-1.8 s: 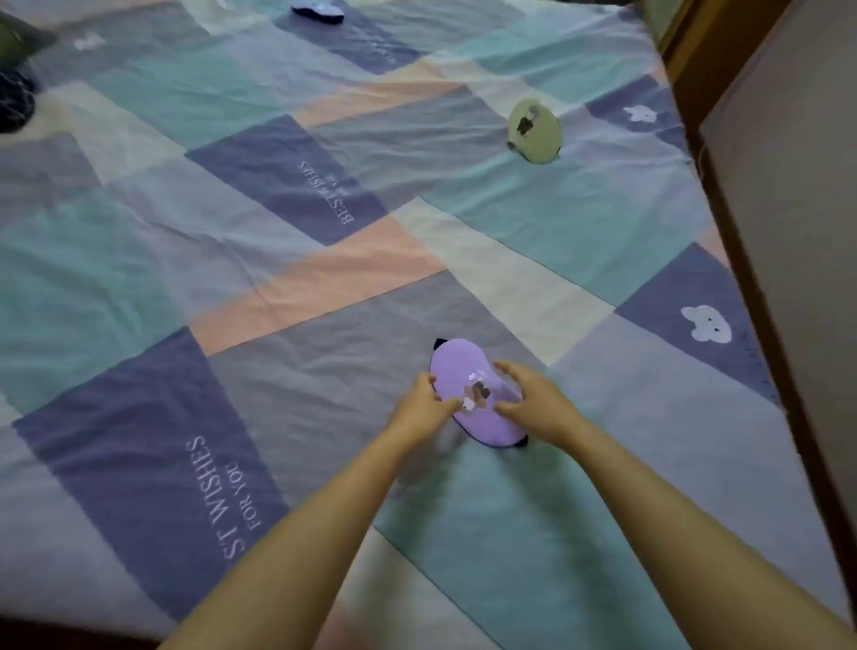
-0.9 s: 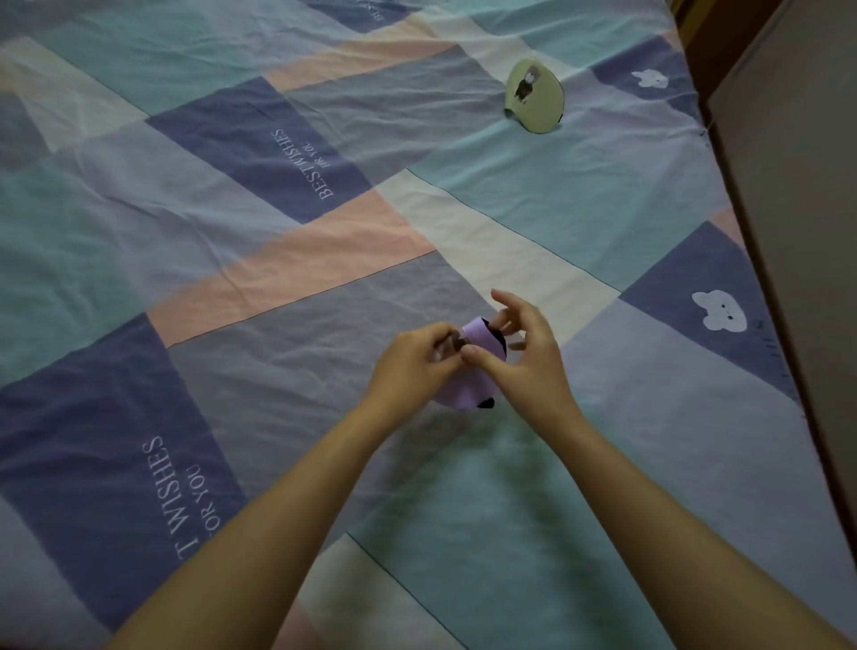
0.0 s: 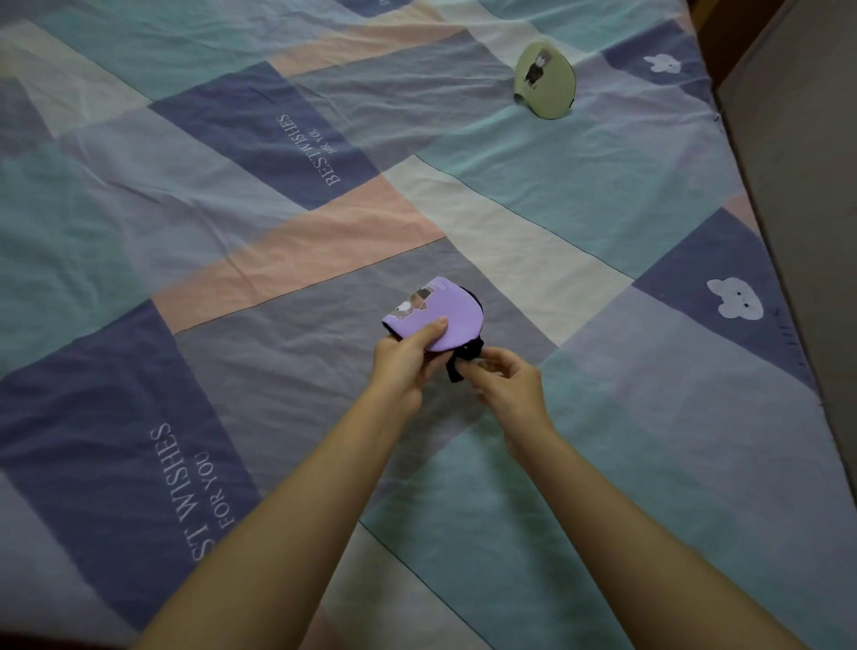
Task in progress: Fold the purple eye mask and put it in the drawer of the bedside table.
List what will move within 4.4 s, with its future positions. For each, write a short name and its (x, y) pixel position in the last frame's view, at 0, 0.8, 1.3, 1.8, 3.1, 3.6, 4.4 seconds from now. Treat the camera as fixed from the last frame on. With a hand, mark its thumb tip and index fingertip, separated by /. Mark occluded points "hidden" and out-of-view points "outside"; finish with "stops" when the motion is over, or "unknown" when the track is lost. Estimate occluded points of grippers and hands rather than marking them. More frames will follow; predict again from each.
purple eye mask: (437, 315) (406, 306) (421, 329) (435, 329) (466, 382) (455, 389) (270, 386)
left hand: (443, 321)/(434, 320) (414, 313)/(402, 309) (423, 338)/(412, 328) (437, 338)/(432, 327) (469, 392)/(476, 380) (447, 355)/(462, 383) (246, 343)/(254, 329)
right hand: (456, 362)/(463, 354) (465, 365)/(470, 362) (543, 319)/(513, 314) (528, 340)/(535, 307) (466, 391)/(467, 358) (445, 362)/(475, 378) (287, 409)/(257, 365)

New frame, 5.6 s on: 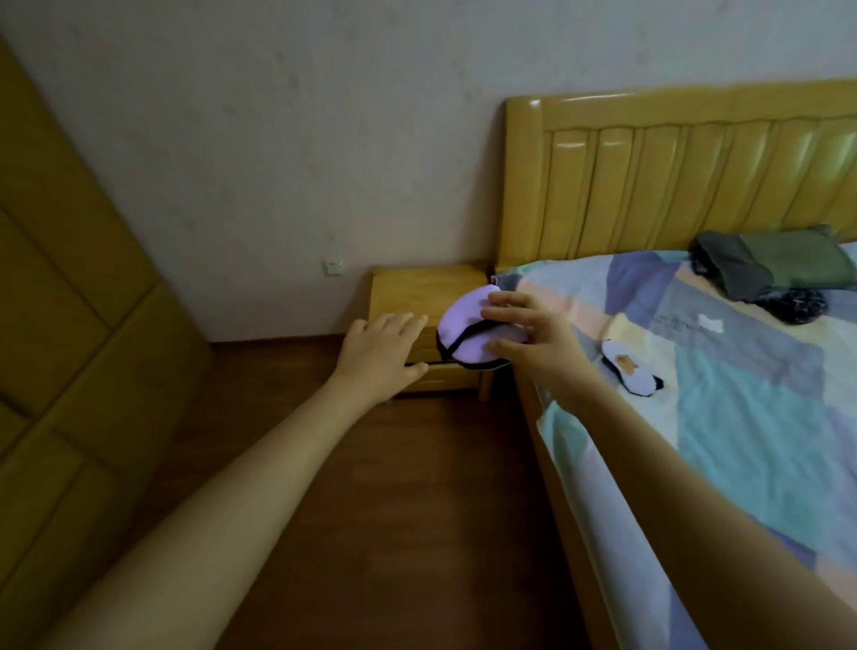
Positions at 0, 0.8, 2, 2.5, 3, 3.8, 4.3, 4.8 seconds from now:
purple eye mask: (475, 328) (445, 314) (443, 322) (440, 328) (444, 334) (459, 368) stops
wooden top drawer of bedside table: (431, 358) (431, 358) (433, 347) (434, 354) (433, 358) (439, 378) stops
left hand: (428, 357)/(423, 304) (427, 341)/(421, 319) (429, 341)/(432, 340) (432, 350)/(437, 348) (429, 335)/(428, 340) (430, 365)/(424, 373) (429, 370)/(430, 374) (433, 367)/(433, 366)
right hand: (486, 348)/(480, 309) (447, 317)/(442, 301) (445, 329)/(441, 318) (443, 335)/(439, 323) (447, 341)/(443, 330) (456, 367)/(450, 366) (463, 370)/(456, 371) (450, 358)/(446, 353)

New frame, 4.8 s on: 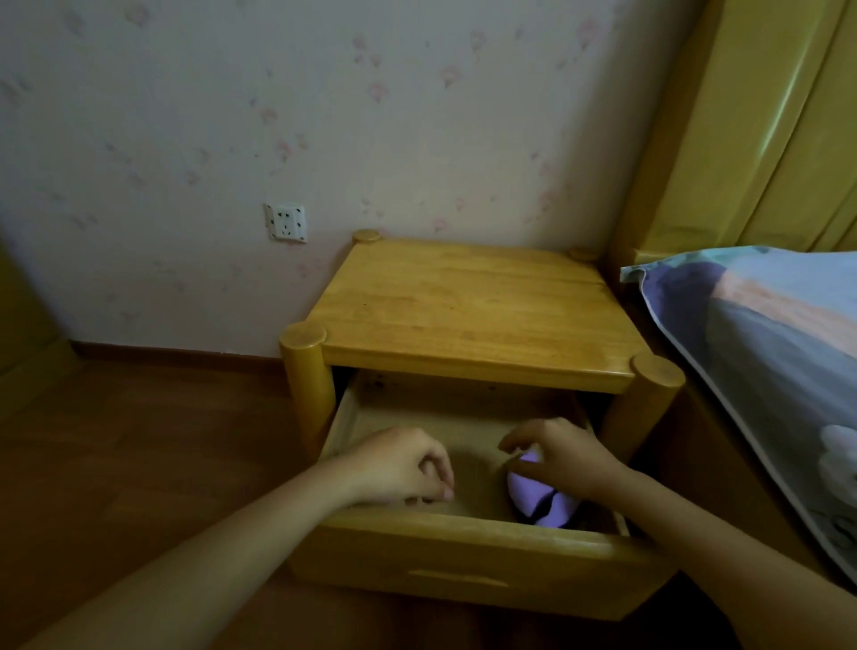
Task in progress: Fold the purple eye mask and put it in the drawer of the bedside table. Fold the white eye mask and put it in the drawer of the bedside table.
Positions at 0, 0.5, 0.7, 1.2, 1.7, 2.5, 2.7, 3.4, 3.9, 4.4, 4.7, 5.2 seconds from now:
left hand: (458, 494)/(459, 489) (556, 175)/(551, 121) (737, 27)/outside outside outside outside outside outside outside outside unknown
right hand: (510, 463)/(498, 445) (610, 169)/(598, 93) (854, 21)/outside unknown

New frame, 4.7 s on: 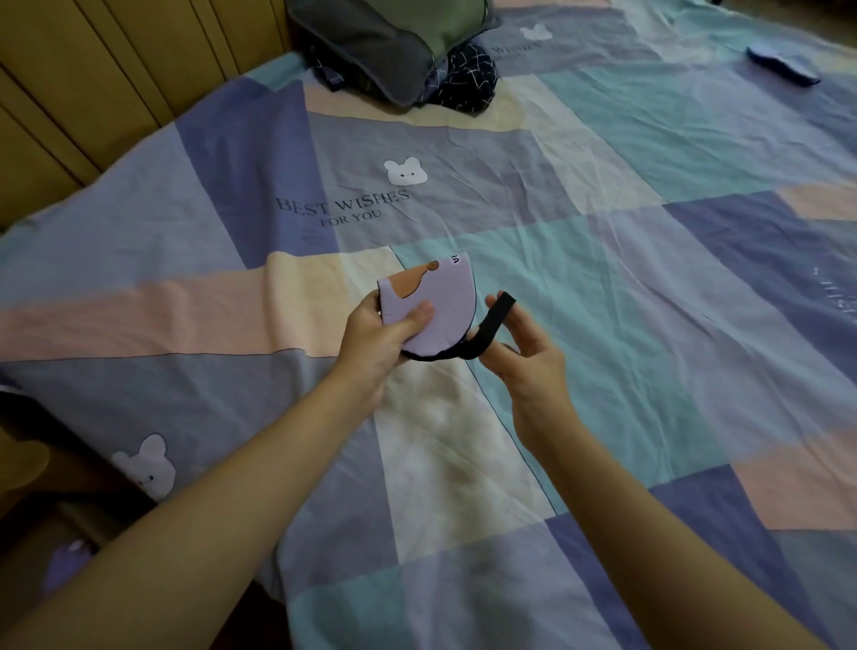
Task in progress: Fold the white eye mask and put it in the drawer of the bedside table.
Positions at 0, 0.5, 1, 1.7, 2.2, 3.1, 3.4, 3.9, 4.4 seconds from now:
white eye mask: (431, 307) (454, 346) (449, 352) (281, 411) (42, 538) outside outside outside outside
left hand: (430, 303)/(421, 280) (464, 349)/(459, 315) (434, 321)/(443, 320) (293, 401)/(284, 356) (19, 499)/(20, 469) outside outside outside outside
right hand: (467, 336)/(489, 294) (458, 353)/(481, 303) (474, 336)/(448, 328) (312, 415)/(266, 385) (106, 528)/(54, 503) outside outside outside outside

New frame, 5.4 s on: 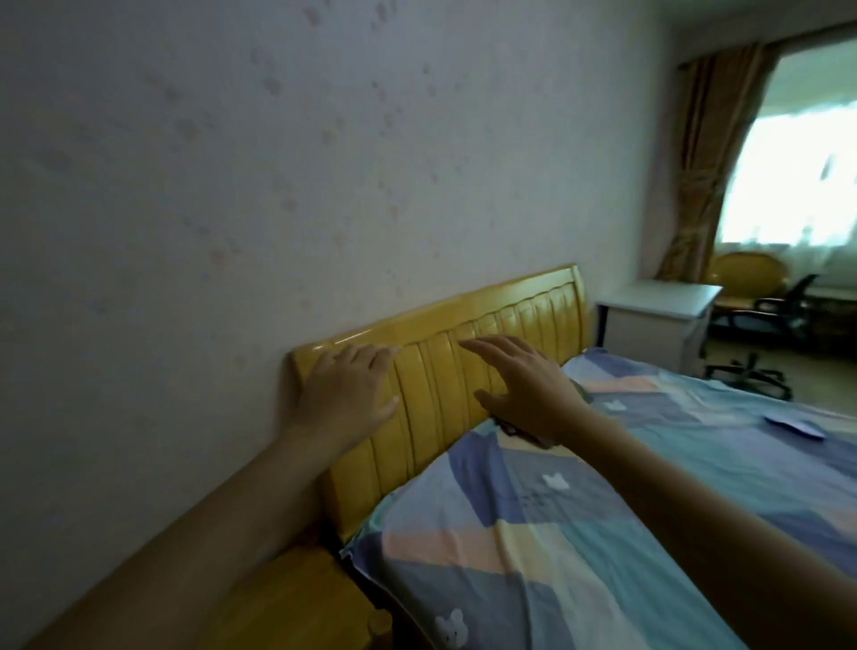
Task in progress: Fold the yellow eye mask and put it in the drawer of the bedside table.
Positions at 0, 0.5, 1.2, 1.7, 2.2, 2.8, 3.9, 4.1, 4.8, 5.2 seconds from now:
left hand: (402, 392)/(395, 337) (772, 514)/(783, 419) unknown
right hand: (472, 391)/(460, 335) outside unknown

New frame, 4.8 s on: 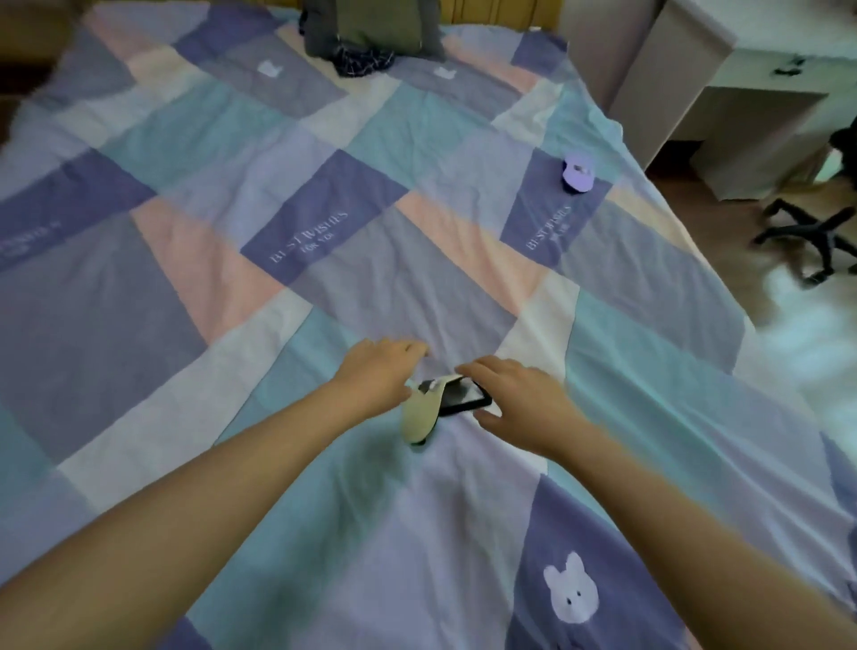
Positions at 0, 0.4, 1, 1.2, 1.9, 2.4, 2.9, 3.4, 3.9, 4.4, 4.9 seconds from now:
yellow eye mask: (427, 407) (426, 413) (416, 355) (412, 354) (364, 357) (354, 357) (377, 377) (372, 375) (393, 389) (398, 401) (376, 378)
left hand: (409, 381)/(424, 344) (421, 418)/(433, 381) (418, 335)/(411, 341) (418, 345)/(413, 339) (366, 358)/(353, 352) (354, 356)/(337, 359) (384, 357)/(364, 354) (380, 364)/(373, 360) (406, 388)/(398, 375) (398, 366)/(403, 378) (371, 341)/(376, 346)
right hand: (477, 405)/(457, 365) (436, 409)/(436, 374) (430, 372)/(438, 348) (426, 357)/(423, 350) (481, 321)/(441, 320) (449, 347)/(435, 333) (397, 370)/(389, 372) (399, 381)/(394, 370) (400, 384)/(405, 362) (407, 372)/(408, 374) (376, 397)/(370, 368)

